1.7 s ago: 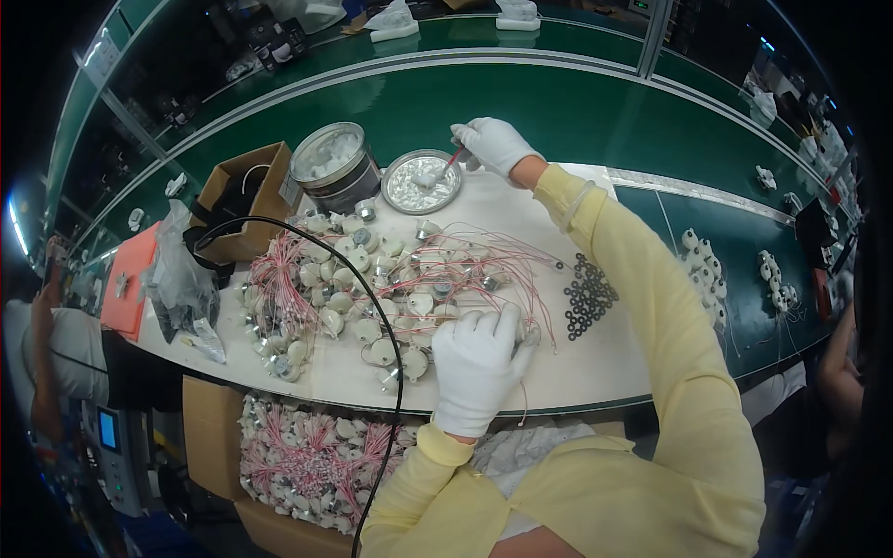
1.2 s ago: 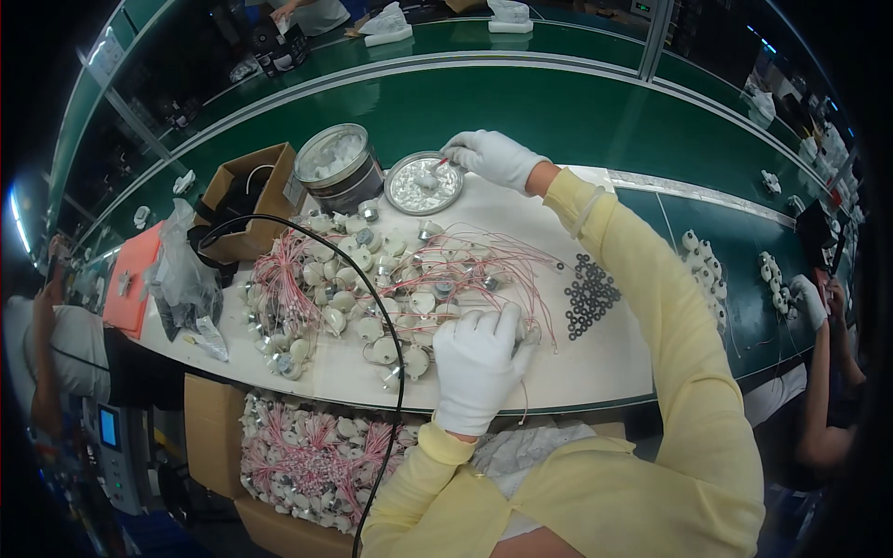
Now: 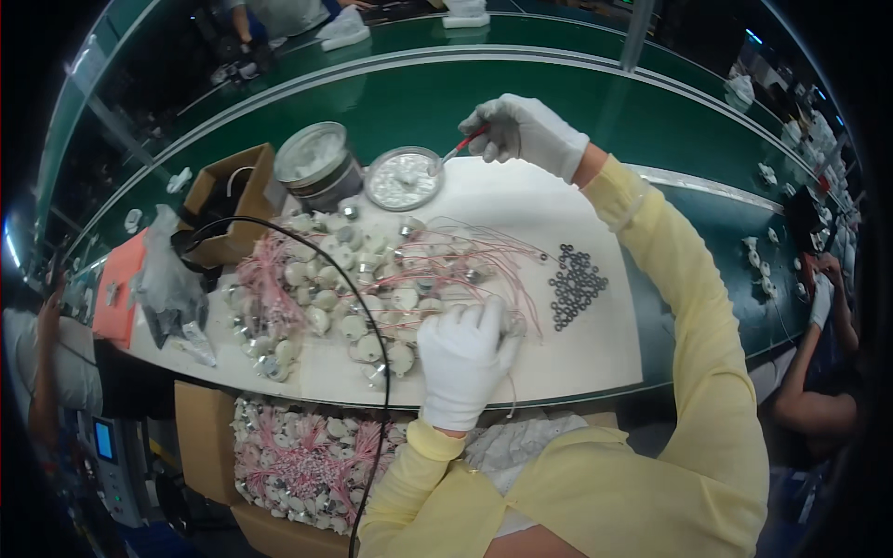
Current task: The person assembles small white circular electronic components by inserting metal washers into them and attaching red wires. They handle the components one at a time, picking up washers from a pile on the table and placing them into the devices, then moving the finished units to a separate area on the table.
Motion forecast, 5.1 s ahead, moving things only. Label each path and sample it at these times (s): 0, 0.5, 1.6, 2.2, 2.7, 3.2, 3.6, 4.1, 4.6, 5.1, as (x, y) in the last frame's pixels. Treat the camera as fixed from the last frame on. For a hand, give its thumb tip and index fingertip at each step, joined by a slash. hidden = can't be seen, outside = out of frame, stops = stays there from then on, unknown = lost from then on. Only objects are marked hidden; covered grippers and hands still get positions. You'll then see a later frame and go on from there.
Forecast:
small red-handled brush: (463, 144) (705, 214) (698, 228) (717, 234) (712, 240) (701, 227) (704, 236) (697, 223) (717, 238) (712, 243)
white round motor with red wires: (509, 324) (498, 332) (493, 336) stops
left hand: (511, 323)/(497, 312) (498, 336)/(490, 305) (494, 341)/(480, 307) (490, 342)/(480, 306) (488, 342)/(480, 306) (483, 341)/(477, 307) (486, 341)/(478, 307) (486, 339)/(480, 305) stops
right hand: (478, 106)/(460, 131) (743, 211)/(719, 206) (723, 223)/(707, 220) (742, 230)/(726, 228) (738, 237)/(722, 234) (727, 223)/(709, 221) (728, 233)/(712, 229) (722, 216)/(705, 215) (739, 234)/(723, 230) (735, 245)/(721, 238)

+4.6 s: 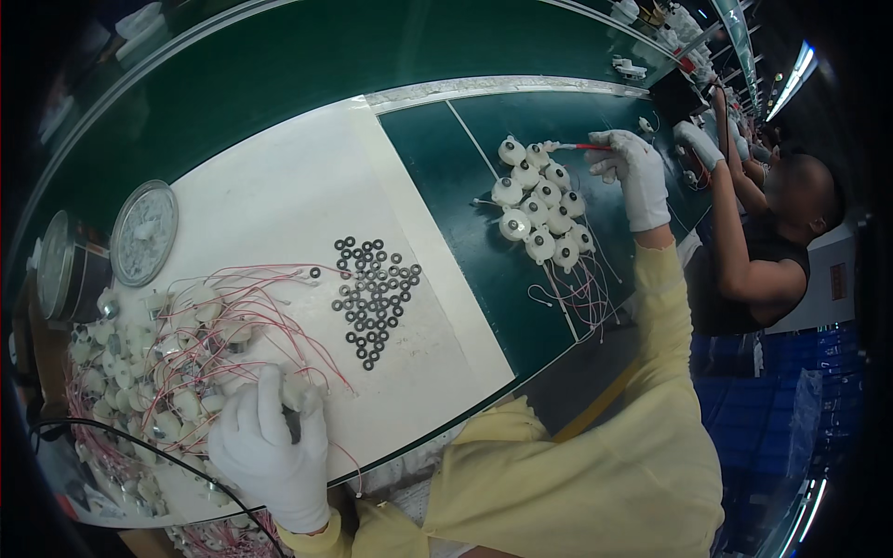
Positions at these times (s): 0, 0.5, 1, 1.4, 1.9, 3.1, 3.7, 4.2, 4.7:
small red-handled brush: (579, 146) (574, 153) (558, 164) (561, 168) (548, 171) (557, 179) (557, 163) (593, 173) (593, 160)
right hand: (612, 137)/(587, 135) (607, 151)/(586, 145) (595, 159)/(568, 154) (598, 160)/(571, 159) (585, 161)/(558, 160) (595, 171)/(568, 170) (590, 153)/(565, 154) (636, 149)/(598, 161) (626, 123)/(596, 146)

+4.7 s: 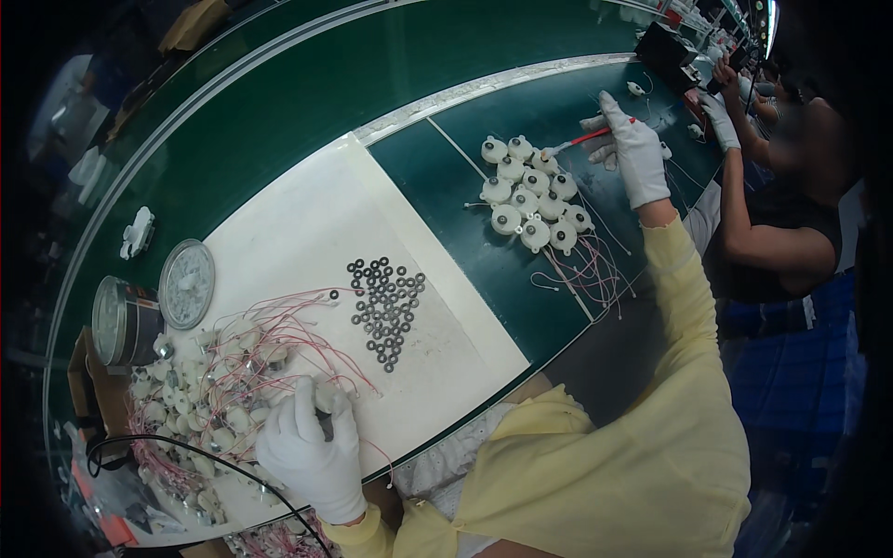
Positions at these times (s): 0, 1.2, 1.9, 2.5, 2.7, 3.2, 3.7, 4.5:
small red-handled brush: (582, 138) (595, 144) (573, 158) (574, 159) (598, 159) (597, 171) (598, 176) (592, 189)
right hand: (601, 93)/(583, 123) (613, 102)/(596, 128) (585, 115)/(571, 147) (594, 114)/(578, 144) (618, 117)/(598, 146) (617, 130)/(598, 158) (621, 137)/(597, 163) (611, 177)/(588, 179)

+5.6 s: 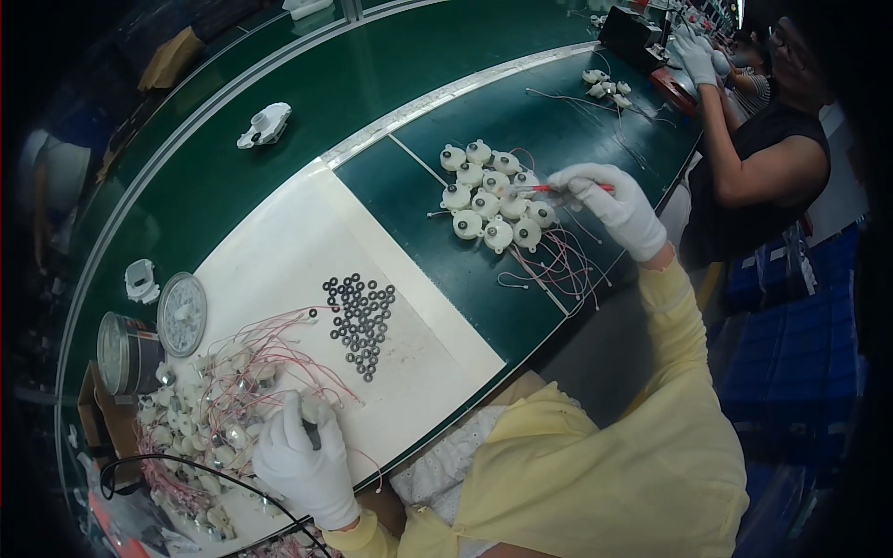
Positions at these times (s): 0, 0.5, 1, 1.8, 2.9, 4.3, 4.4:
small red-handled brush: (551, 187) (535, 199) (510, 210) (543, 219) (565, 232) (585, 210) (586, 210)
right hand: (569, 183)/(548, 184) (550, 195)/(531, 198) (528, 206)/(511, 211) (565, 213)/(545, 215) (591, 234)/(571, 234) (612, 193)/(589, 200) (613, 194)/(590, 200)

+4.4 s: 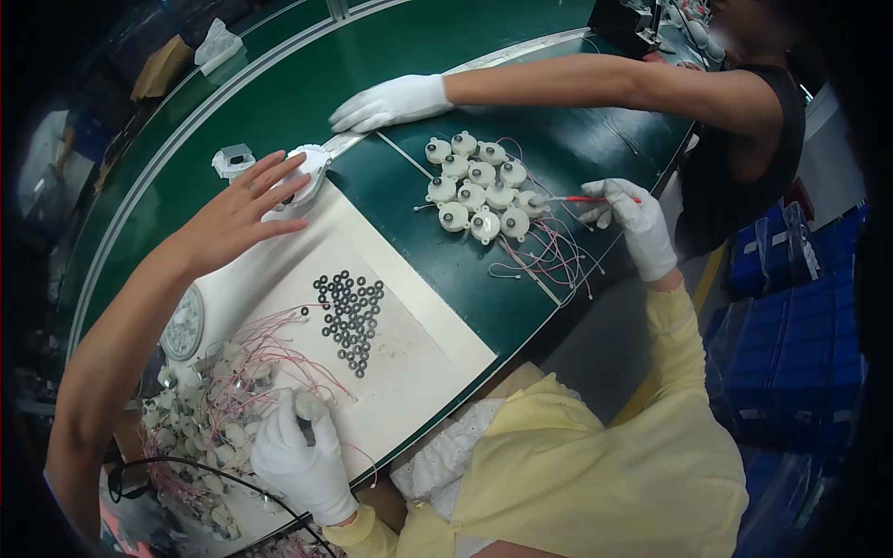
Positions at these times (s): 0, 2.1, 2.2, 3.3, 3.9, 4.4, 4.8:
small red-handled brush: (578, 198) (173, 304) (174, 304) (196, 312) stops
batch of white motors with washers: (481, 187) (481, 187) (481, 187) (490, 177) (584, 109) (585, 82) hidden
white round motor with red wires: (308, 406) (312, 405) (312, 403) (303, 421) (306, 418) (309, 420) (294, 434)
left hand: (310, 405)/(285, 393) (318, 403)/(281, 400) (319, 403)/(281, 396) (314, 429)/(278, 413) (314, 428)/(281, 414) (320, 416)/(288, 411) (310, 423)/(264, 413)
right hand: (604, 181)/(582, 187) (178, 312)/(183, 300) (181, 305)/(182, 292) (409, 264)/(399, 216) (517, 127)/(514, 105) (433, 146)/(439, 114) (401, 174)/(389, 134)

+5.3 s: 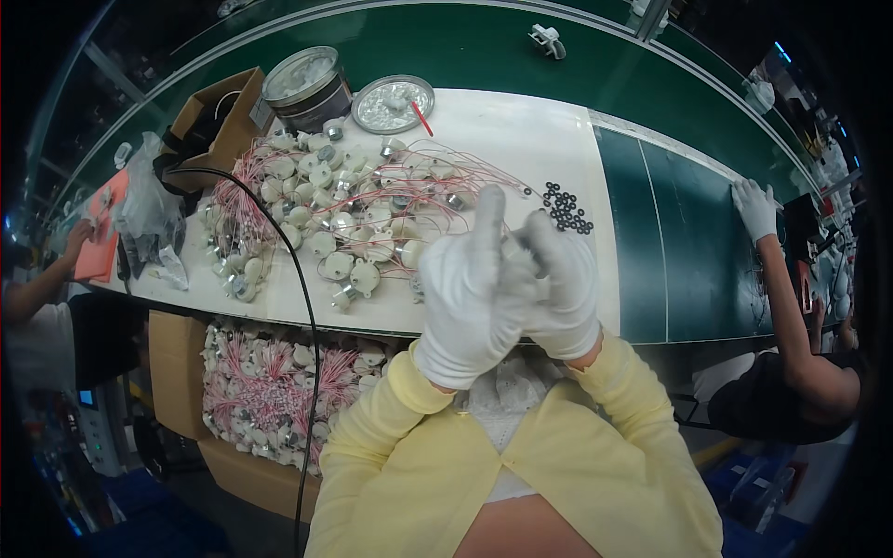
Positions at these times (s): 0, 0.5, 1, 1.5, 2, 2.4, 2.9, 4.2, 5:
white round motor with red wires: (519, 265) (658, 288) (630, 266) (616, 239) (608, 238) (610, 234) (606, 236) (618, 240) (621, 241)
white round motor with red wires: hidden hidden hidden (462, 252) (467, 286) (463, 290) stops
left hand: (539, 271)/(509, 192) (458, 268)/(455, 228) (462, 197)/(452, 181) (459, 266)/(463, 217) (474, 296)/(453, 249) (484, 298)/(448, 254) stops
right hand: (505, 272)/(516, 197) (673, 270)/(640, 264) (622, 261)/(625, 248) (614, 242)/(604, 218) (604, 242)/(605, 224) (606, 236)/(606, 221) (609, 245)/(599, 224) (618, 247)/(610, 229) (625, 246)/(616, 231)

